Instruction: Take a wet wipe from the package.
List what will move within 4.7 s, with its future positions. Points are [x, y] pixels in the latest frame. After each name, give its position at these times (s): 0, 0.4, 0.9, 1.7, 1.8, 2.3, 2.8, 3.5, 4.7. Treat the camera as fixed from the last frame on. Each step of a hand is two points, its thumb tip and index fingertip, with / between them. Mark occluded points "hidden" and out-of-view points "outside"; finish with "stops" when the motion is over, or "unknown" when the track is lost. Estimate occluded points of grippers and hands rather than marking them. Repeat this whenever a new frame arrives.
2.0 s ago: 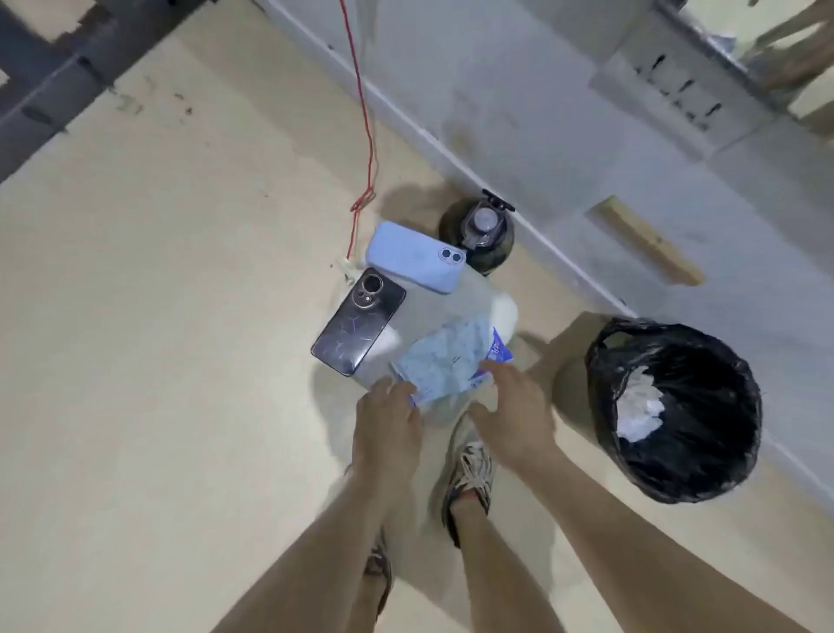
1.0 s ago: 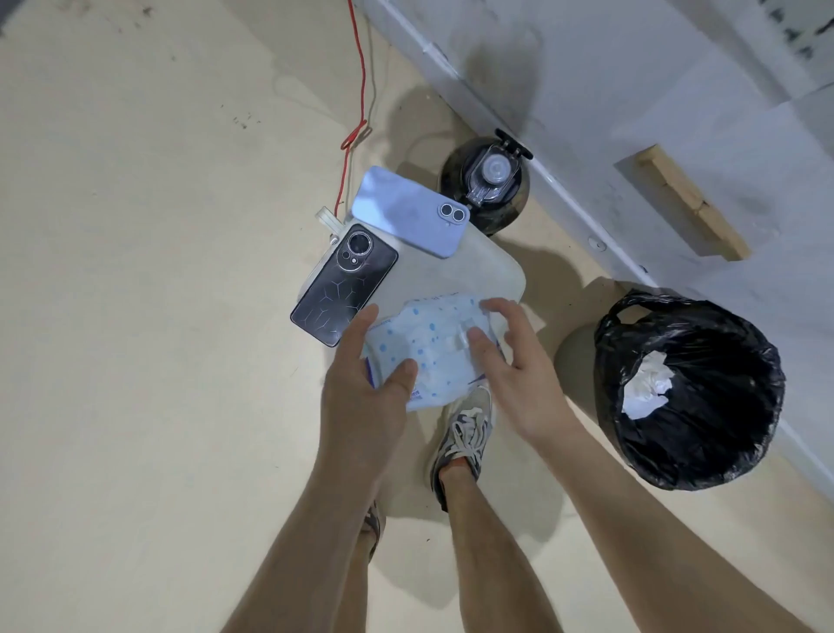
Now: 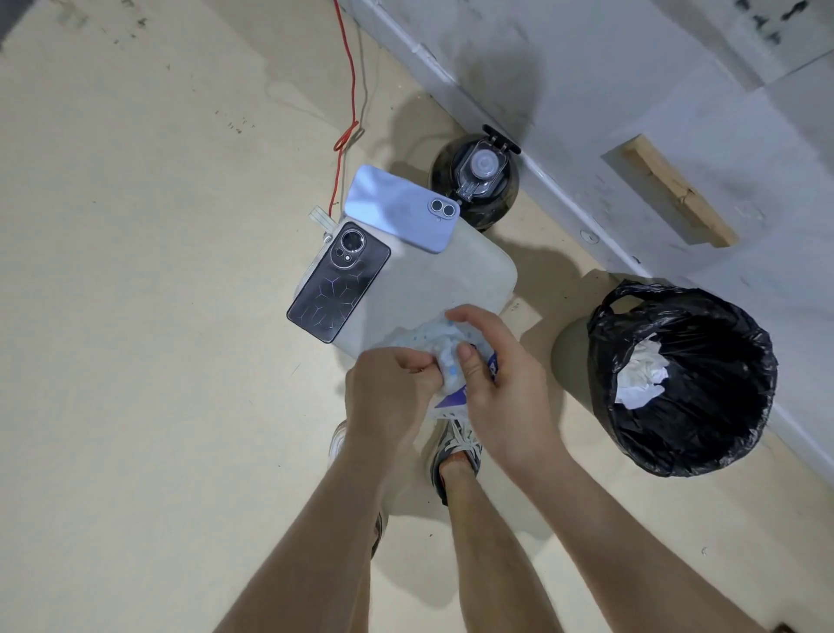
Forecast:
light blue wet wipe package: [443, 359] [451, 344] [462, 367] [482, 362] [478, 360] [481, 352] [492, 357] [535, 375] [439, 291]
white wet wipe: hidden hidden hidden hidden hidden hidden [472, 358] [495, 378] [421, 294]
left hand: [435, 362]/[432, 392] [452, 351]/[448, 375] [453, 366]/[448, 381] [466, 370]/[467, 389] [462, 372]/[464, 389] [453, 358]/[457, 369] [459, 356]/[458, 350] [495, 354]/[493, 353] [410, 301]/[412, 322]
right hand: [464, 347]/[445, 317] [476, 345]/[448, 321] [469, 367]/[461, 334] [499, 367]/[487, 338] [503, 361]/[489, 335] [518, 356]/[485, 336] [526, 355]/[485, 338] [536, 363]/[505, 363] [471, 305]/[448, 294]

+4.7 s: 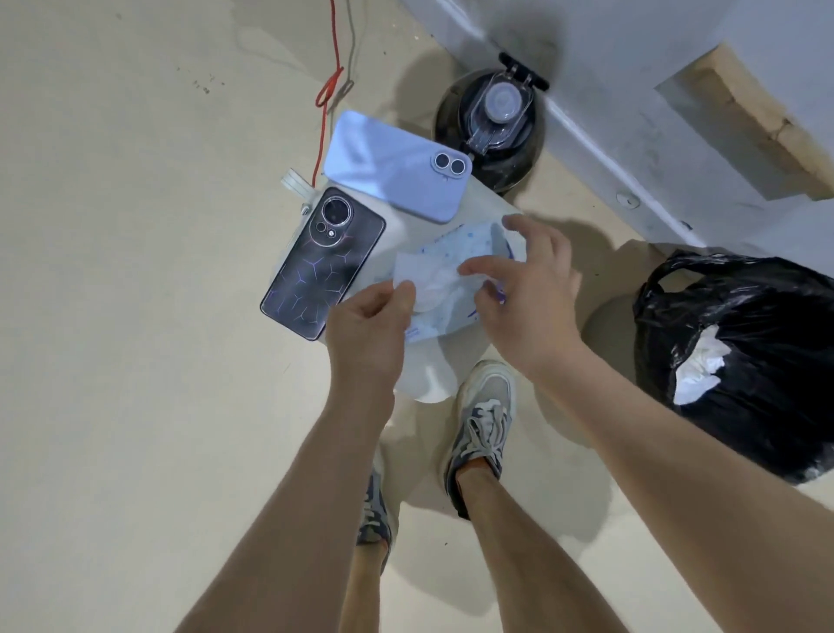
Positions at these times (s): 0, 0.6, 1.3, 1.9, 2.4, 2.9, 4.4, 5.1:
light blue wet wipe package: [447, 271] [458, 269] [458, 269] [460, 297] [434, 335] [427, 348] [443, 318] [440, 310]
white wet wipe: [424, 277] [432, 286] [416, 315] [456, 312] [443, 329] [413, 375] [377, 343] [386, 392]
left hand: [410, 286]/[414, 314] [424, 300]/[442, 292] [387, 280]/[394, 292] [445, 335]/[457, 307] [421, 344]/[420, 338] [415, 375]/[423, 368] [380, 338]/[378, 327] [377, 358]/[370, 326]
right hand: [489, 289]/[460, 275] [457, 289]/[451, 312] [439, 314]/[436, 325] [474, 326]/[471, 318] [454, 317]/[450, 326] [430, 362]/[405, 348] [477, 348]/[474, 300] [430, 367]/[423, 322]

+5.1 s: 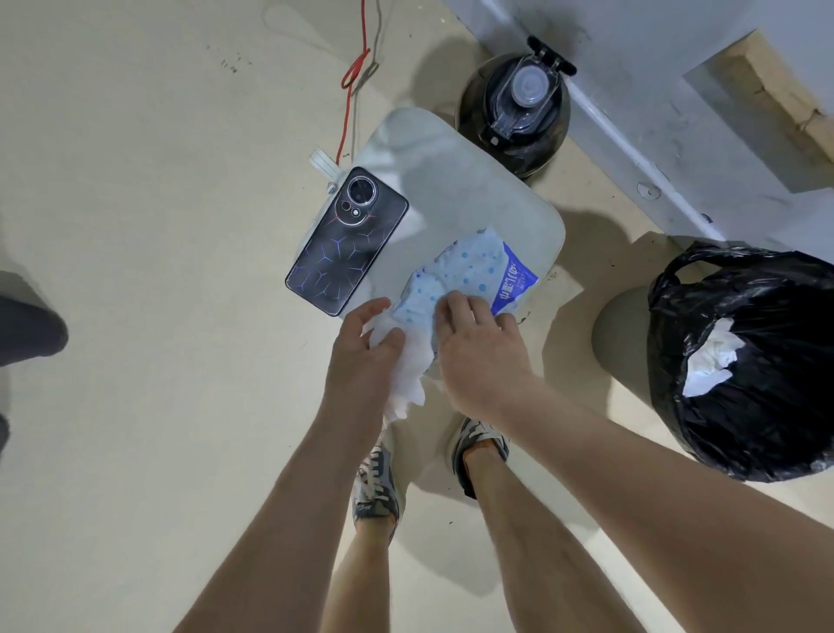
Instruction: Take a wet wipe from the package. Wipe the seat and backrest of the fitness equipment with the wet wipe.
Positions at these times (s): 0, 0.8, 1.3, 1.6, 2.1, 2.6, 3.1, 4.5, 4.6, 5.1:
white wet wipe: [405, 365] [477, 516] hidden hidden hidden hidden hidden hidden hidden hidden
left hand: [398, 332]/[392, 302] [394, 381]/[426, 398] unknown
right hand: [447, 344]/[441, 302] [598, 382]/[589, 420] unknown

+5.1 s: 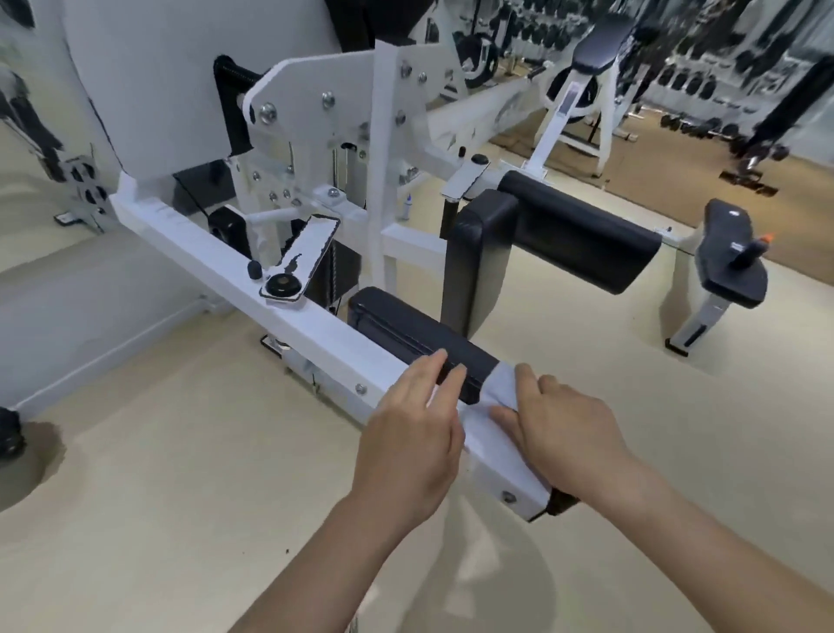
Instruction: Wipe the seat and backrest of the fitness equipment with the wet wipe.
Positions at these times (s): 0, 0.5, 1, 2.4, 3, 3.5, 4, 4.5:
white wet wipe: [500, 389] [457, 353] [407, 308] [487, 355] [505, 373] [523, 390] [501, 391] [544, 399]
left hand: [445, 411]/[453, 373] [452, 372]/[432, 346] [446, 359]/[427, 316] [541, 369]/[488, 342] [514, 354]/[470, 331] [499, 383]/[491, 347] [570, 402]/[524, 370] [536, 378]/[483, 339]
right hand: [490, 404]/[519, 368] [488, 389]/[454, 346] [429, 343]/[403, 305] [497, 355]/[459, 356] [460, 342]/[428, 366] [527, 382]/[492, 344] [511, 379]/[478, 347] [548, 407]/[524, 389]

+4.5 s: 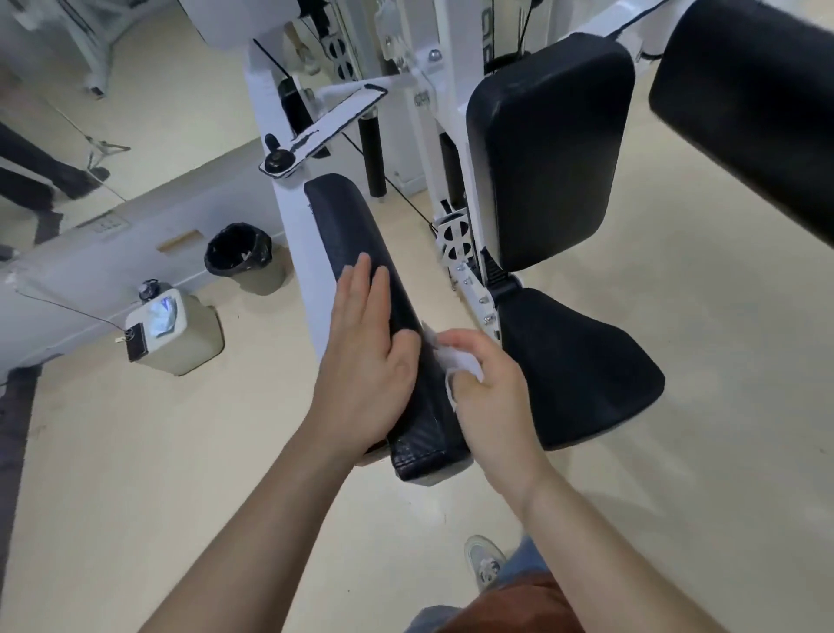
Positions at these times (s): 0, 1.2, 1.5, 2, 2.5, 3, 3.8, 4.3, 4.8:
white wet wipe: [456, 362] hidden hidden hidden [409, 334] [470, 295] [580, 226] [523, 123] [573, 93]
left hand: [399, 326]/[381, 259] [363, 250]/[349, 206] [359, 249]/[349, 210] [423, 336]/[399, 267] [411, 423]/[415, 351] [392, 408]/[398, 334] [535, 179]/[522, 245] [466, 134]/[450, 72] [557, 55]/[527, 72]
right hand: [456, 372]/[431, 338] [400, 275]/[396, 243] [383, 236]/[368, 253] [443, 376]/[408, 384] [413, 353]/[408, 309] [405, 329]/[403, 314] [627, 177]/[601, 201] [542, 26]/[530, 22] [587, 33]/[568, 28]

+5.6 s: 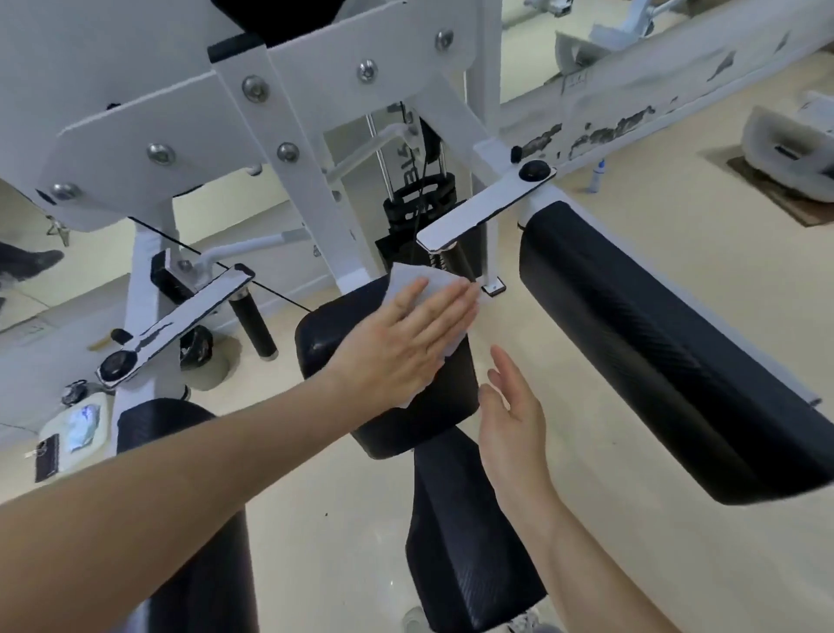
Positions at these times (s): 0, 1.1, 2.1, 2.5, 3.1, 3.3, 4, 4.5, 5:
white wet wipe: [427, 298] hidden [315, 380] [372, 406] [344, 404] [351, 405] [391, 407] [393, 371] [343, 278]
left hand: [443, 350]/[472, 292] [465, 420]/[494, 387] [367, 400]/[313, 356] [375, 405]/[338, 370] [353, 424]/[360, 433] [345, 417]/[334, 426] [347, 426]/[341, 397] [400, 399]/[396, 361] [305, 361]/[297, 330]
right hand: [484, 383]/[490, 339] [484, 451]/[489, 431] [364, 406]/[311, 378] [419, 419]/[399, 406] [379, 363]/[369, 366] [401, 391]/[398, 386] [394, 391]/[380, 398] [405, 359]/[388, 358] [299, 323]/[292, 297]

